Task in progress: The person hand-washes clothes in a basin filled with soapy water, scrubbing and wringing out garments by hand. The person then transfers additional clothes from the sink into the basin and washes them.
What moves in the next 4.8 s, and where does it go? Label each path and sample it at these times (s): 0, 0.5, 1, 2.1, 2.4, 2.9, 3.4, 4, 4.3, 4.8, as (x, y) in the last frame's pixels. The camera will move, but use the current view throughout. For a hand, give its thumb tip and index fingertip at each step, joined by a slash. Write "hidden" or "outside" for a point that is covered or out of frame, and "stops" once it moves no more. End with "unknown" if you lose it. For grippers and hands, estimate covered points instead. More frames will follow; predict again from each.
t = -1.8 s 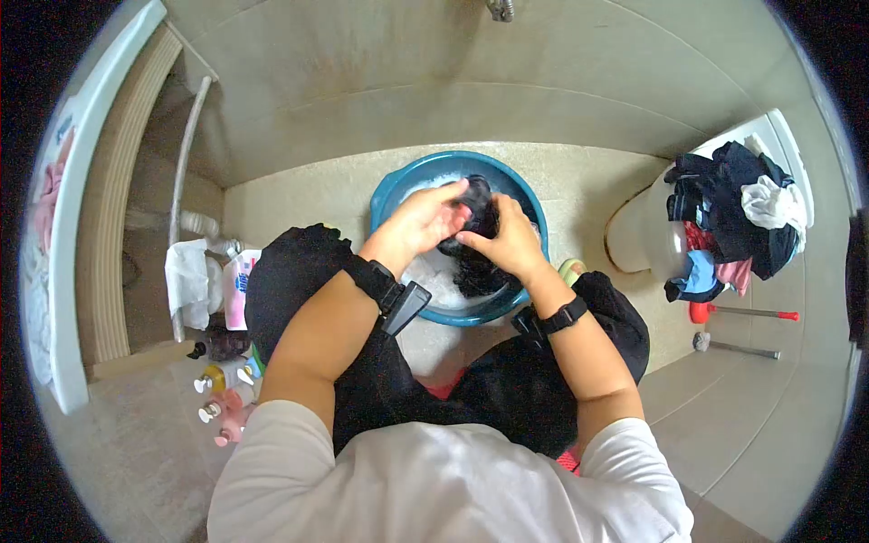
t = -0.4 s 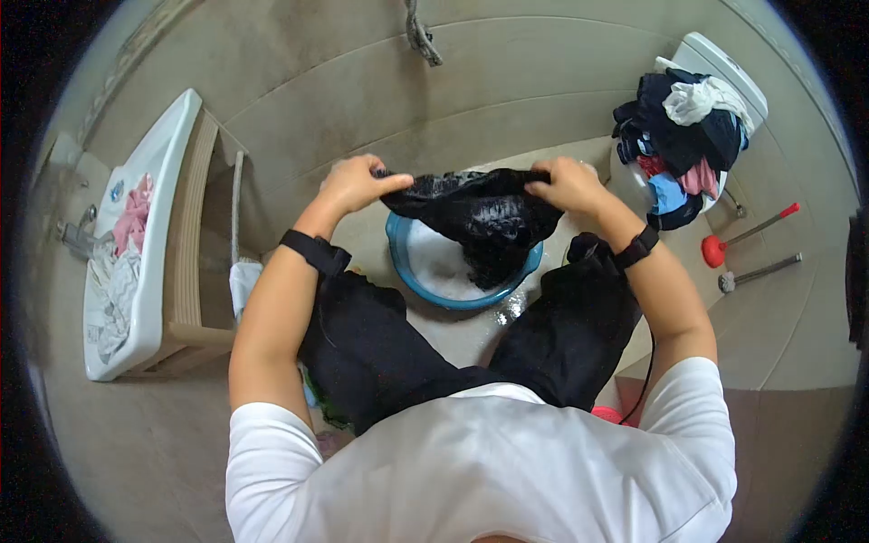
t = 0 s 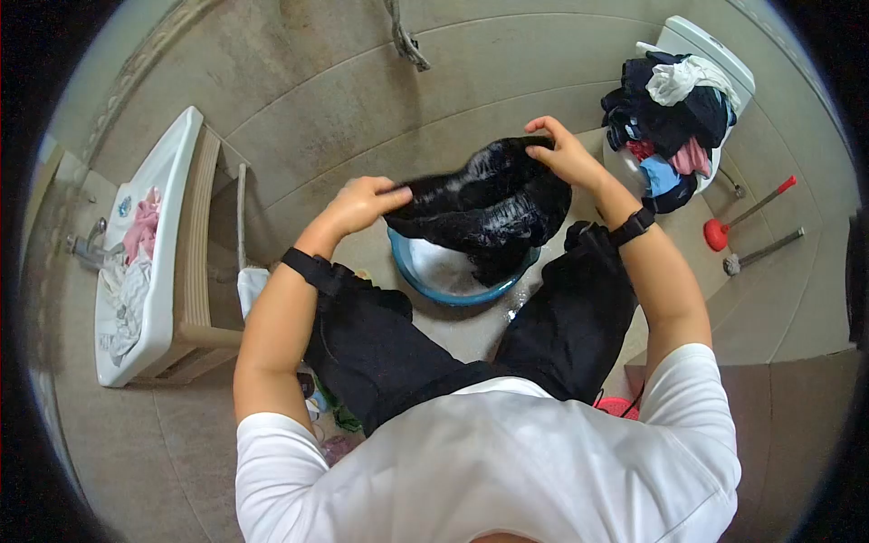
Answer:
wet black garment: (486, 206) (454, 206) (458, 234) (469, 234) (434, 222) (464, 240) (448, 244) (452, 220) (454, 186) (437, 221)
left hand: (408, 194)/(394, 197) (409, 127)/(427, 137) (392, 195)/(386, 170) (450, 196)/(464, 199) (416, 187)/(428, 189) (448, 195)/(459, 201) (442, 197)/(453, 201) (445, 204)/(413, 180) (439, 188)/(438, 175) (424, 181)/(429, 186)
right hand: (527, 150)/(527, 130) (458, 245)/(465, 212) (517, 212)/(538, 194) (445, 181)/(438, 188) (421, 203)/(412, 191) (457, 189)/(463, 198) (444, 181)/(452, 195) (449, 166)/(453, 159) (462, 126)/(459, 110) (426, 180)/(434, 184)

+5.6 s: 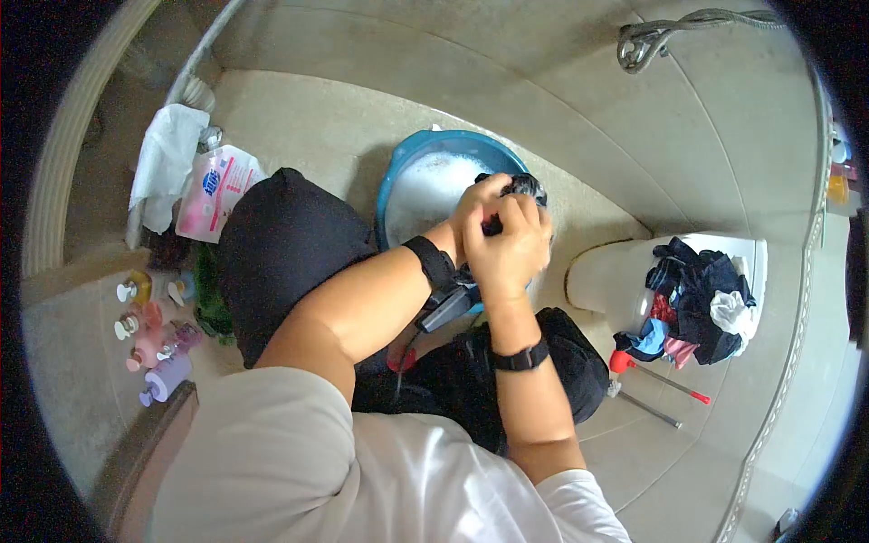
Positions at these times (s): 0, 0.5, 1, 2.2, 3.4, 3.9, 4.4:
wet black garment: (505, 210) (553, 241) (556, 236) (514, 232) (458, 219) (571, 226) (459, 218)
left hand: (509, 178)/(516, 188) (518, 167)/(527, 190) (494, 232)/(509, 243) (502, 207)/(524, 177) (448, 217)/(448, 208) (587, 220)/(602, 180) (424, 243)/(419, 235)
right hand: (487, 206)/(498, 206) (655, 217)/(646, 228) (697, 229)/(690, 228) (568, 254)/(594, 216) (456, 242)/(458, 228) (581, 231)/(616, 181) (444, 280)/(457, 238)

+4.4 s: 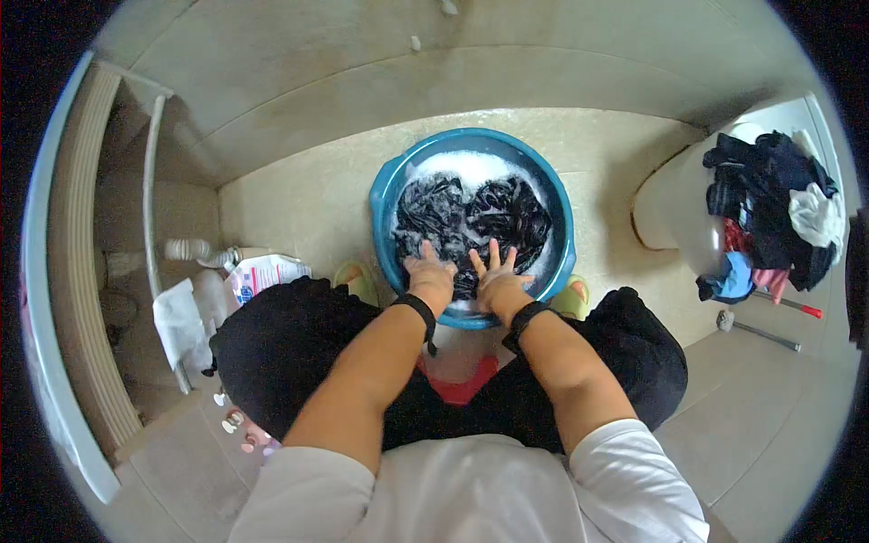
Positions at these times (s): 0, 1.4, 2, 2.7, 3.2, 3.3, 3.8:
wet black garment: (470, 225) (476, 246) (462, 210) (465, 212) (529, 244) (517, 256) (451, 228)
left hand: (445, 266)/(441, 258) (480, 279)/(478, 220) (460, 268)/(433, 233) (445, 251)/(402, 213) (493, 267)/(485, 204) (489, 253)/(480, 205) (421, 172)/(461, 175)
right hand: (477, 297)/(476, 246) (473, 272)/(503, 192) (462, 261)/(450, 213) (460, 224)/(467, 216) (568, 223)/(561, 201) (566, 210)/(563, 195) (464, 233)/(444, 193)

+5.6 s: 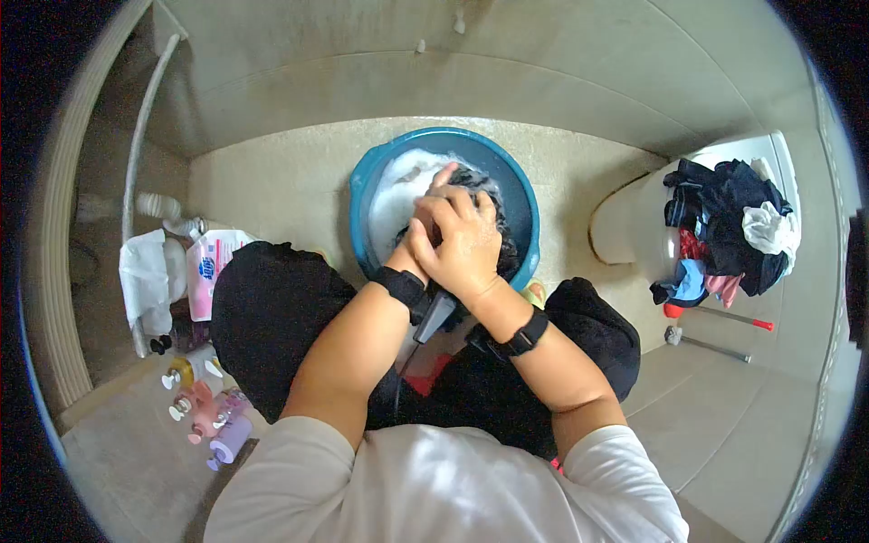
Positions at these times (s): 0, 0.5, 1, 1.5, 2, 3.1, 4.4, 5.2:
wet black garment: (475, 217) (479, 242) (438, 230) (496, 215) (480, 219) (482, 218) (451, 257) (441, 213)
left hand: (435, 191)/(459, 188) (488, 204)/(476, 185) (431, 162)/(456, 177) (496, 245)/(489, 212) (488, 200)/(489, 183) (471, 173)/(477, 158) (457, 153)/(464, 160) (420, 153)/(454, 176)
right hand: (431, 221)/(426, 199) (511, 176)/(511, 180) (452, 285)/(446, 251) (533, 168)/(513, 162) (556, 163)/(524, 174) (506, 169)/(513, 155) (467, 237)/(474, 174) (418, 238)/(422, 228)

